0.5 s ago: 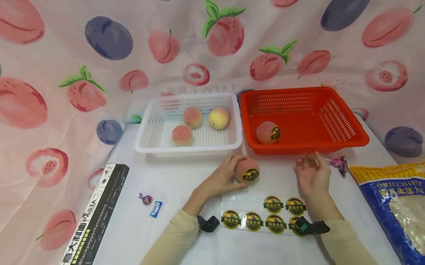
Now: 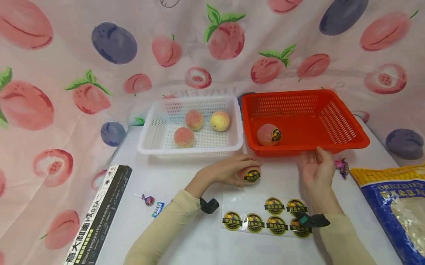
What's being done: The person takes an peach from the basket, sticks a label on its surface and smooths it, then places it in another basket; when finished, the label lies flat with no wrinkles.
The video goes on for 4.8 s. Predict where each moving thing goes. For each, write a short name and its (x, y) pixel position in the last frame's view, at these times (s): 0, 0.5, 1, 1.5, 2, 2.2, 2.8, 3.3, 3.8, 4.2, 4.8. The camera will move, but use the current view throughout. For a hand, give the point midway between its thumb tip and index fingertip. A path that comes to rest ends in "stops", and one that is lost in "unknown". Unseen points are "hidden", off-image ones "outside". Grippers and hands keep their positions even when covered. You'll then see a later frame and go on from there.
pink peach: (249, 174) (248, 175) (260, 156) (272, 125) (281, 120) (283, 120) (293, 120) (301, 126) (299, 128) (300, 128) (298, 132)
left hand: (253, 175) (253, 177) (265, 161) (279, 130) (286, 125) (289, 124) (299, 124) (306, 129) (305, 132) (306, 131) (304, 137)

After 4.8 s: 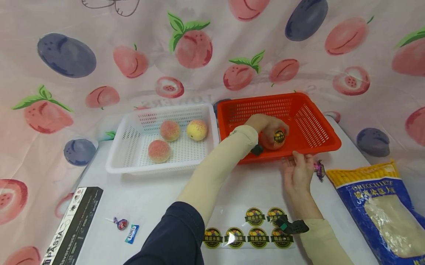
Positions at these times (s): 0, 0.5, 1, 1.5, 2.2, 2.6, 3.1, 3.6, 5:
left hand: (279, 141) (280, 143) (276, 137) (257, 133) (220, 172) (188, 178) (156, 168) (161, 164) (161, 165)
right hand: (299, 147) (298, 148) (298, 149) (296, 149) (297, 148) (296, 163) (248, 145) (191, 136) (153, 155)

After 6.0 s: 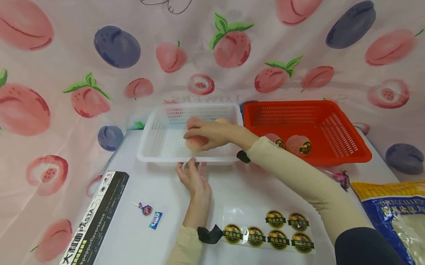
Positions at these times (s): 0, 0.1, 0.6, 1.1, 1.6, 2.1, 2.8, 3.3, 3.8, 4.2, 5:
pink peach: (196, 142) (200, 141) (216, 144) (237, 173) (250, 185) stops
round black and gold label: (275, 219) (275, 219) (275, 219) (275, 219) (275, 219) (275, 219) (275, 219) (269, 228) (269, 224) (269, 217) (263, 194)
left hand: (191, 157) (190, 157) (190, 157) (194, 158) (236, 192) (226, 210) (257, 217) (256, 220) (255, 218) (254, 210) (248, 180)
right hand: (194, 145) (198, 144) (214, 148) (237, 174) (247, 185) (273, 203) (261, 220) (264, 220) (265, 218) (268, 218) (261, 197)

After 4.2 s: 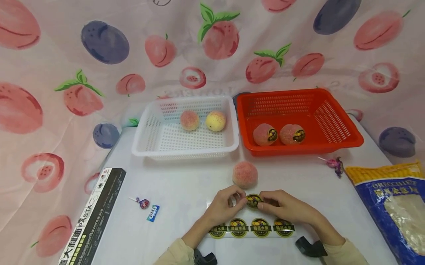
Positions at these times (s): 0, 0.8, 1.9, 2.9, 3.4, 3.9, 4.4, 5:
round black and gold label: (254, 201) (250, 180) (249, 176) (246, 180) (247, 179) (246, 180) (245, 182) (250, 177)
left hand: (247, 199) (241, 171) (244, 174) (241, 176) (240, 175) (246, 179) stops
right hand: (261, 206) (254, 186) (248, 172) (246, 169) (250, 172) (260, 167) (315, 151) (323, 146)

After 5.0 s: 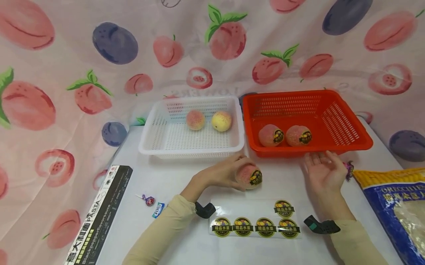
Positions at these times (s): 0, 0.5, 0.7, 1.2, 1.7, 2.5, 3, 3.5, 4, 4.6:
pink peach: (248, 177) (253, 184) (259, 181) (271, 158) (288, 134) (301, 117) (319, 117) (323, 119) (329, 130) (327, 134)
round black and gold label: (256, 177) (261, 186) (265, 184) (276, 153) (294, 130) (308, 113) (325, 112) (329, 115) (335, 126) (338, 132)
left hand: (250, 178) (258, 187) (263, 185) (276, 158) (294, 135) (307, 118) (324, 117) (329, 120) (334, 130) (335, 131)

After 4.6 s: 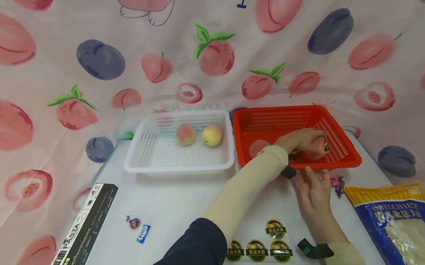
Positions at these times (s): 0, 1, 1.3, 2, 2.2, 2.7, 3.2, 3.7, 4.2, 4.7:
left hand: (324, 145) (302, 140) (275, 147) (208, 155) (180, 160) (173, 171) (177, 167) stops
right hand: (313, 166) (310, 168) (302, 171) (273, 187) (270, 183) (251, 153) (225, 137) (213, 137) (211, 139) (208, 138)

